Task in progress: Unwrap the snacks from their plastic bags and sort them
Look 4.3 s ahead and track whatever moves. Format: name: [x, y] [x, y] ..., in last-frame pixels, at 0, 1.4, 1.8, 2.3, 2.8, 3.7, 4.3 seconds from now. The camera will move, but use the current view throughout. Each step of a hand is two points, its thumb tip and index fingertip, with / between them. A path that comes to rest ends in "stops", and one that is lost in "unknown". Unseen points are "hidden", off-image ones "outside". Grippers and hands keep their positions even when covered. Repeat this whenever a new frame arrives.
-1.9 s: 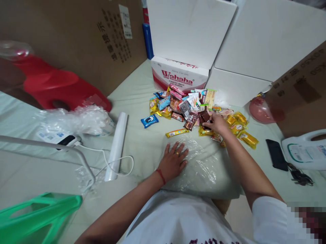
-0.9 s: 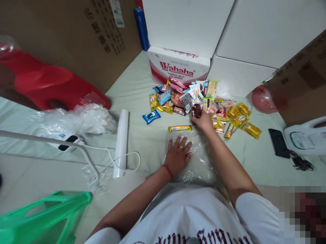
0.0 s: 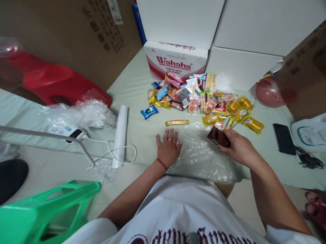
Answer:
dark brown snack packets: [218, 137] [198, 140] [198, 140] [198, 140] [198, 139] [190, 144] [198, 137]
clear plastic wrap sheet: [200, 155] [201, 147] [199, 144] [197, 141] [204, 141] [190, 143] [201, 138]
left hand: [180, 143]/[178, 131] [175, 157]/[194, 157] [176, 154]/[179, 146] [164, 136]/[163, 136] [192, 141]/[197, 136] [183, 137]/[183, 127] [192, 140]/[197, 141]
right hand: [217, 147]/[217, 138] [217, 146]/[216, 149] [215, 138]/[215, 140] [211, 133]/[217, 138] [197, 125]/[191, 120] [193, 144]/[188, 145] [197, 150]/[190, 150]

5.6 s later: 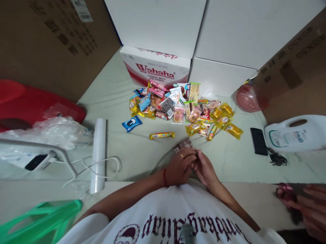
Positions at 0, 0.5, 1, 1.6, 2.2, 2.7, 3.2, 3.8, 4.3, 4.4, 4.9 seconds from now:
dark brown snack packets: [184, 147] [220, 129] [248, 97] [247, 100] stops
clear plastic wrap sheet: [184, 147] [220, 129] [248, 97] [247, 100] stops
clear plastic wrap sheet: hidden hidden hidden [217, 97] [181, 139] [177, 143] [182, 140] [171, 143] [168, 144] [166, 138] [166, 143]
left hand: [189, 166]/[196, 163] [194, 158]/[203, 149] [149, 162]/[148, 158] [153, 159]/[156, 161] [175, 142]/[171, 147] [162, 139]/[162, 145] [174, 136]/[174, 139] [165, 136]/[163, 139] [160, 137]/[160, 140] stops
right hand: [197, 151]/[192, 152] [231, 134]/[232, 129] [251, 88]/[251, 89] [217, 104]/[218, 105] [190, 141]/[193, 143] [190, 136]/[192, 138] [195, 133]/[196, 131] [177, 142]/[178, 142] [173, 142]/[175, 141] [177, 139]/[179, 140] [175, 139]/[175, 139]

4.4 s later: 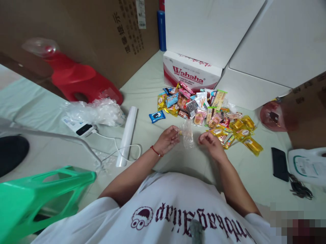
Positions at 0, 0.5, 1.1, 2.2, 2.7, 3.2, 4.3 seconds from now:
clear plastic wrap sheet: [187, 135] [187, 139] [182, 141] [185, 136] [180, 144] [183, 144] [194, 149]
left hand: [182, 130]/[178, 133] [183, 132]/[180, 134] [182, 134]/[179, 135] [175, 129]/[175, 133] [176, 129]/[172, 133] [172, 132]/[168, 136] [171, 133]/[168, 136]
right hand: [198, 138]/[198, 140] [196, 137]/[194, 138] [189, 145]/[188, 136] [195, 138]/[197, 139] [219, 134]/[219, 130] [205, 141]/[206, 143] [216, 152]/[215, 153]

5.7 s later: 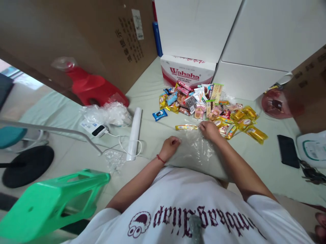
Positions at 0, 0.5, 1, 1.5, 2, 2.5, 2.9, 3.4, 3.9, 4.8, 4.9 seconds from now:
clear plastic wrap sheet: [196, 144] [190, 148] [205, 154] [202, 153] stops
pink snack packets: [200, 112] [200, 112] [200, 112] [200, 112] [208, 111] [217, 110] [224, 126] [192, 146] [191, 147] [192, 148] [194, 146]
left hand: [180, 141]/[179, 144] [164, 134]/[162, 136] [196, 154]/[200, 145] [192, 146]/[195, 136] [191, 146]/[194, 137] [191, 146]/[194, 136] [191, 146]/[194, 137] [186, 141]/[192, 135] stops
right hand: [200, 126]/[200, 127] [213, 137]/[215, 141] [219, 151]/[223, 143] [216, 130]/[216, 131] unknown

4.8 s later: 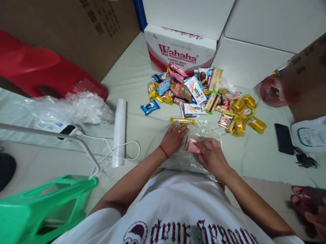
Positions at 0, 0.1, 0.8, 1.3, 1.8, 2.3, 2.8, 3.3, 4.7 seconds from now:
clear plastic wrap sheet: [194, 149] [194, 149] [196, 150] [201, 147] [188, 153] [189, 152] [190, 151] [201, 147] [194, 144]
pink snack packets: [194, 146] [197, 143] [197, 145] [197, 145] [193, 146] [197, 148] [198, 147] [201, 146] [195, 143]
left hand: [183, 136]/[190, 130] [183, 136]/[190, 130] [177, 133]/[185, 128] [186, 156]/[194, 154] [174, 146]/[180, 138] [169, 162]/[180, 155] [181, 169]/[181, 170] [197, 166]/[204, 169] [186, 146]/[180, 147]
right hand: [198, 152]/[194, 143] [200, 147]/[195, 139] [195, 145]/[193, 131] [201, 131]/[199, 133] [200, 156]/[190, 153] [201, 164]/[193, 155] [200, 162]/[194, 156] unknown

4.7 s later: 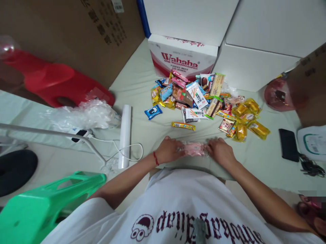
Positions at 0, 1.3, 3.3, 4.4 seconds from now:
clear plastic wrap sheet: [194, 149] [206, 147] hidden [287, 90]
pink snack packets: [194, 149] [196, 150] hidden [287, 90]
clear plastic wrap sheet: [230, 90] [230, 90] [230, 90] [202, 132]
left hand: [185, 151]/[181, 151] [191, 149]/[193, 151] [169, 152]/[171, 152] [204, 130]/[201, 137]
right hand: [208, 146]/[210, 148] [192, 152]/[186, 146] unknown

